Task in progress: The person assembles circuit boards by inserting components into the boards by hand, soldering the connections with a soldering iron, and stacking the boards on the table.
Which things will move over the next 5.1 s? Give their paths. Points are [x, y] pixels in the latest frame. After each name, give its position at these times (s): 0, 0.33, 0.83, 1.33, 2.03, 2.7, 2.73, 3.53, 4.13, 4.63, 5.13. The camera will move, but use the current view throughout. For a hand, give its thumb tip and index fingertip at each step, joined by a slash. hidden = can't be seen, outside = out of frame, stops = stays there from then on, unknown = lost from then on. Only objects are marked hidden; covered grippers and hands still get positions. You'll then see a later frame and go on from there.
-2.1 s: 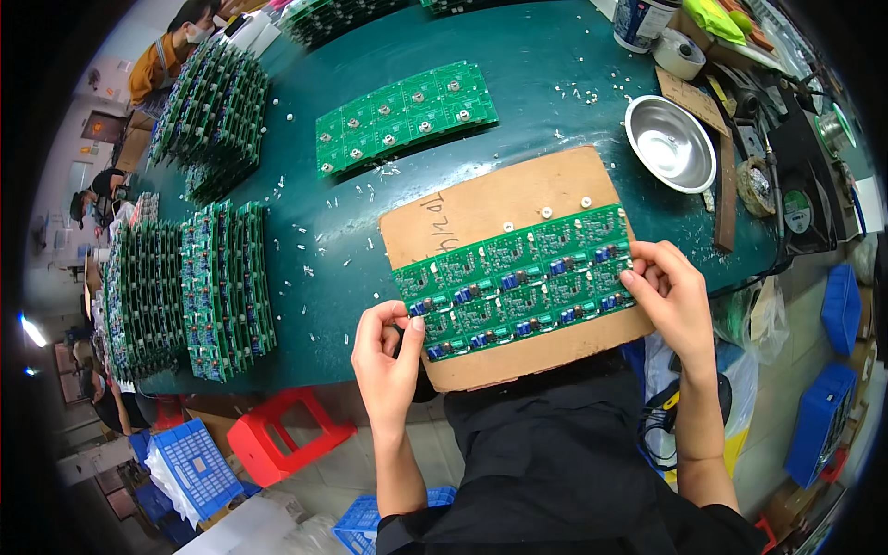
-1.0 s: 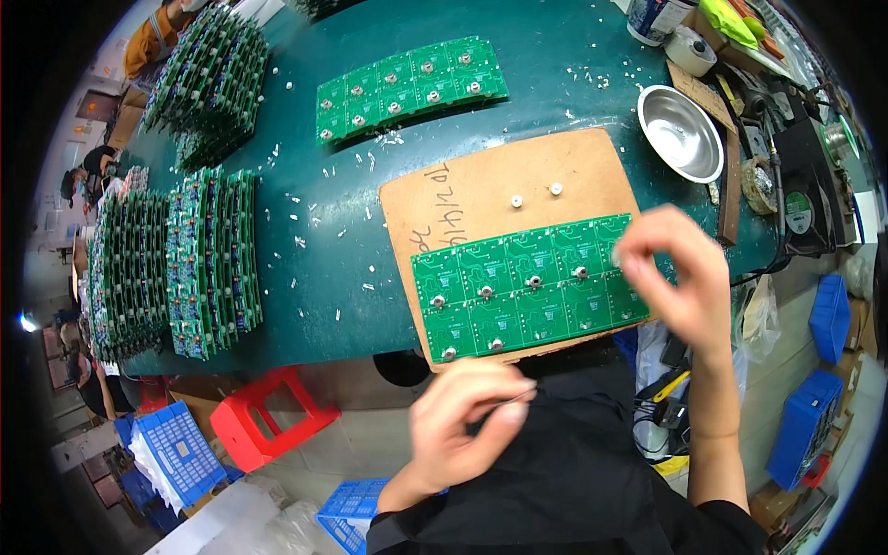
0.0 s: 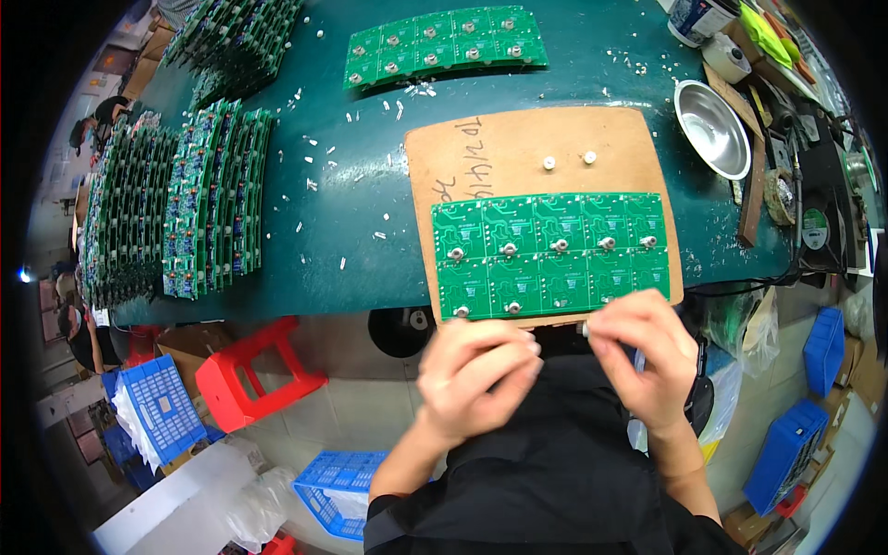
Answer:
small white cylindrical component: [586, 329] [575, 302] [573, 300] [566, 302] [567, 295] stops
small white cylindrical component: [590, 158] [590, 158] [590, 158] [590, 158] [590, 158] [626, 304] [612, 322] [597, 349] [623, 291] [619, 294] [609, 286]
left hand: [535, 355]/[532, 344] [482, 318]/[481, 290] [487, 318]/[482, 291] [487, 319]/[483, 289] [491, 314]/[482, 286] [523, 365]/[514, 337] [541, 373]/[533, 342] [591, 352]/[595, 343] [473, 329]/[466, 302] [471, 317]/[467, 289] [467, 315]/[463, 287]
right hand: [589, 336]/[595, 323] [583, 309]/[584, 299] [583, 308]/[583, 298] [585, 311]/[579, 299] [637, 184]/[634, 166] [639, 311]/[637, 291] [629, 326]/[625, 307] [605, 358]/[610, 335] [631, 298]/[637, 286] [634, 301]/[638, 287] [633, 291]/[628, 267]

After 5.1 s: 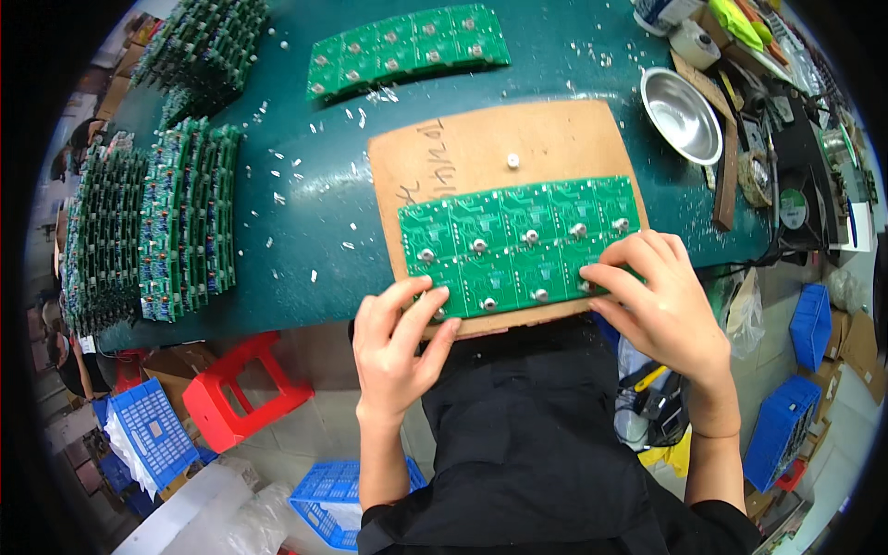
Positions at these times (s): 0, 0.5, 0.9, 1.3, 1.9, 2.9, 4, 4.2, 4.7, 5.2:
small white cylindrical component: [512, 161] [529, 164] [577, 338] hidden hidden hidden [609, 335] [625, 357] [633, 367] [631, 370]
left hand: [447, 322]/[441, 294] [460, 318]/[451, 291] [574, 350]/[574, 321] [510, 369]/[514, 364] [479, 363]/[486, 355] [546, 383]/[548, 375] [606, 350]/[619, 335] [627, 368]/[629, 350] [633, 376]/[629, 360] [631, 377]/[631, 367]
right hand: [612, 290]/[604, 266] [548, 175]/[534, 160] [603, 336]/[587, 317] [617, 353]/[614, 339] [584, 364]/[580, 354] [584, 388]/[587, 378] [647, 349]/[667, 331] [649, 353]/[671, 334] [636, 372]/[652, 362] [640, 364]/[656, 351]

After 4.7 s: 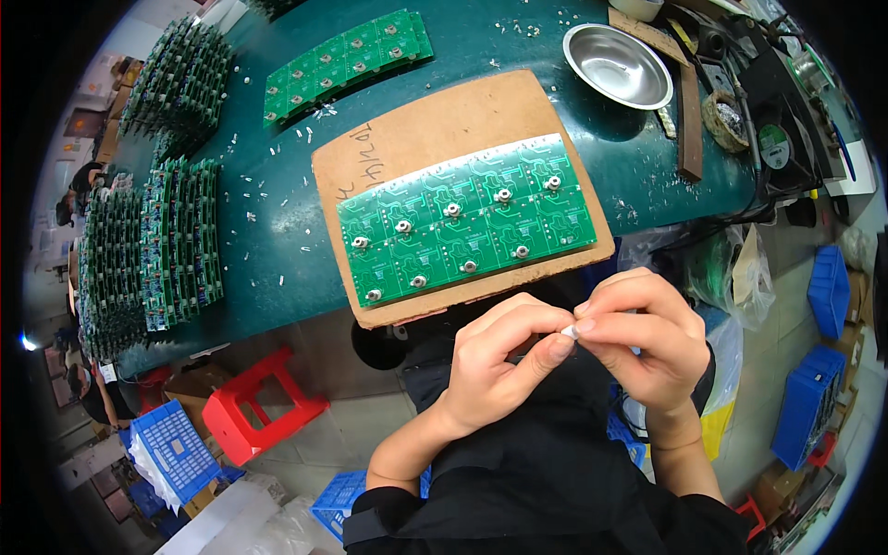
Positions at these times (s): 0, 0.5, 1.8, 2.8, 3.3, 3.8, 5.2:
cardboard pad with pink foam backing: [457, 196] [457, 196] [457, 196] [457, 196] [457, 196] [457, 196] [436, 171]
small white cylindrical component: [569, 332] [576, 337] [600, 253] [583, 240] [572, 238] [574, 227] hidden
left hand: [574, 343]/[571, 326] [574, 344]/[579, 335] [562, 343]/[568, 333] [323, 282]/[326, 274] [341, 274]/[341, 264] [336, 280]/[325, 262] [312, 253]/[309, 228]
right hand: [574, 338]/[584, 321] [583, 329]/[593, 310] [599, 269]/[606, 253] [597, 245]/[598, 232] [597, 242]/[583, 220] [593, 212]/[584, 168] [520, 49]/[512, 50]

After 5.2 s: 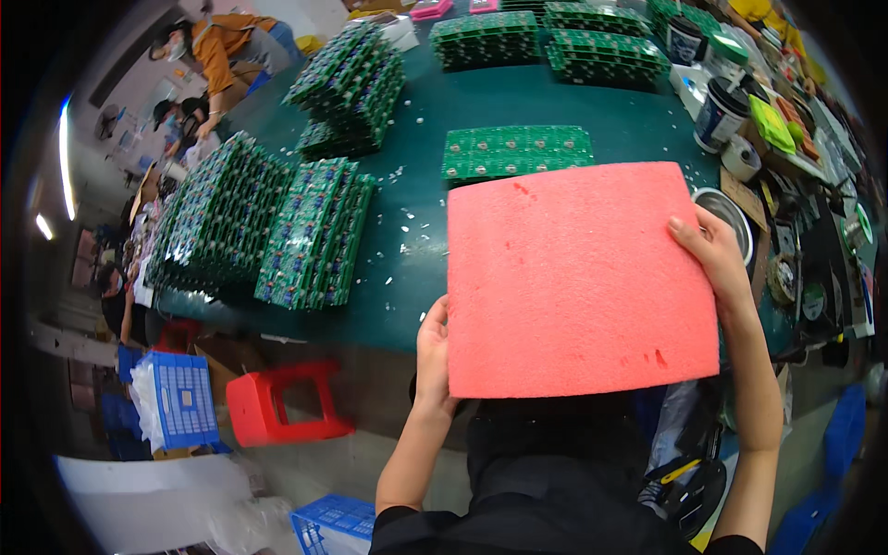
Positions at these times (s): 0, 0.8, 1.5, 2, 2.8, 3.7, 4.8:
cardboard pad with pink foam backing: [579, 280] [575, 227] [584, 321] [592, 325] stops
soldering iron: hidden hidden hidden [801, 308] [644, 336] [664, 325] [674, 328]
left hand: [474, 311]/[468, 288] [473, 302]/[464, 252] [478, 302]/[501, 299] [468, 261]/[470, 250] [570, 287]/[573, 277] [575, 284]/[581, 278] [607, 282]/[611, 274]
right hand: [671, 219]/[660, 209] [701, 263]/[691, 222] [690, 319]/[678, 297] [815, 324]/[809, 315] [647, 349]/[665, 339] [671, 341]/[688, 330] [675, 339]/[689, 333]

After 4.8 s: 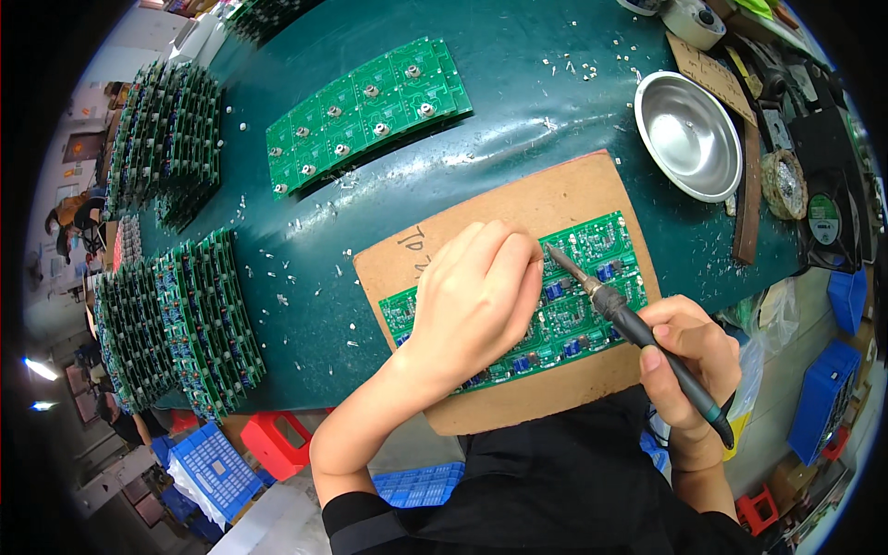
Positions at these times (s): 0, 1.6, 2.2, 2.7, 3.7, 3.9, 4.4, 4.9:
green circuit board panel: [544, 302] [544, 302] [544, 302] [544, 302] [544, 302] [544, 302] [544, 302] [523, 352]
soldering iron: [638, 333] [673, 323] [652, 326] [696, 321] [687, 308] [745, 282] [787, 283] [744, 286]
right hand: [642, 347]/[663, 342] [678, 337]/[686, 315] [645, 327]/[655, 308] [702, 328]/[708, 309] [685, 315]/[691, 293] [751, 289]/[755, 266] [787, 266]/[780, 249] [682, 321]/[714, 293]

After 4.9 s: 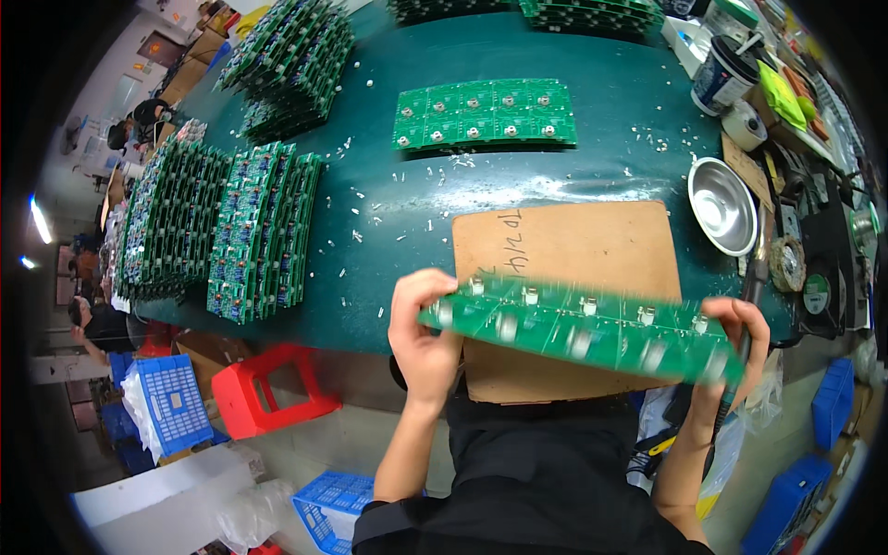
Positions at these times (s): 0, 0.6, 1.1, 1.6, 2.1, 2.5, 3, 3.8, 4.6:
green circuit board panel: [580, 327] [579, 284] [558, 302] [570, 295] [241, 151] [236, 209] [235, 229] stops
cardboard pad with pink foam backing: [569, 284] [569, 284] [569, 284] [569, 284] [569, 284] [572, 292] [571, 291] [599, 295] [554, 246]
soldering iron: [749, 305] [767, 300] [763, 307] [764, 286] [747, 295] [742, 280] [720, 296] [759, 290] [719, 233]
left hand: [468, 297]/[456, 279] [477, 251]/[475, 232] [471, 252]/[469, 232] [463, 265]/[458, 223] [225, 253]/[219, 254] [235, 241]/[233, 237] [357, 161]/[358, 160] [387, 123]/[382, 120] [433, 285]/[424, 268]
right hand: [702, 329]/[727, 309] [698, 304]/[725, 294] [661, 334]/[705, 327] [677, 318]/[707, 306] [736, 290]/[742, 283] [701, 307]/[706, 306] [669, 346]/[697, 334] [728, 336]/[741, 326] [696, 233]/[710, 241]

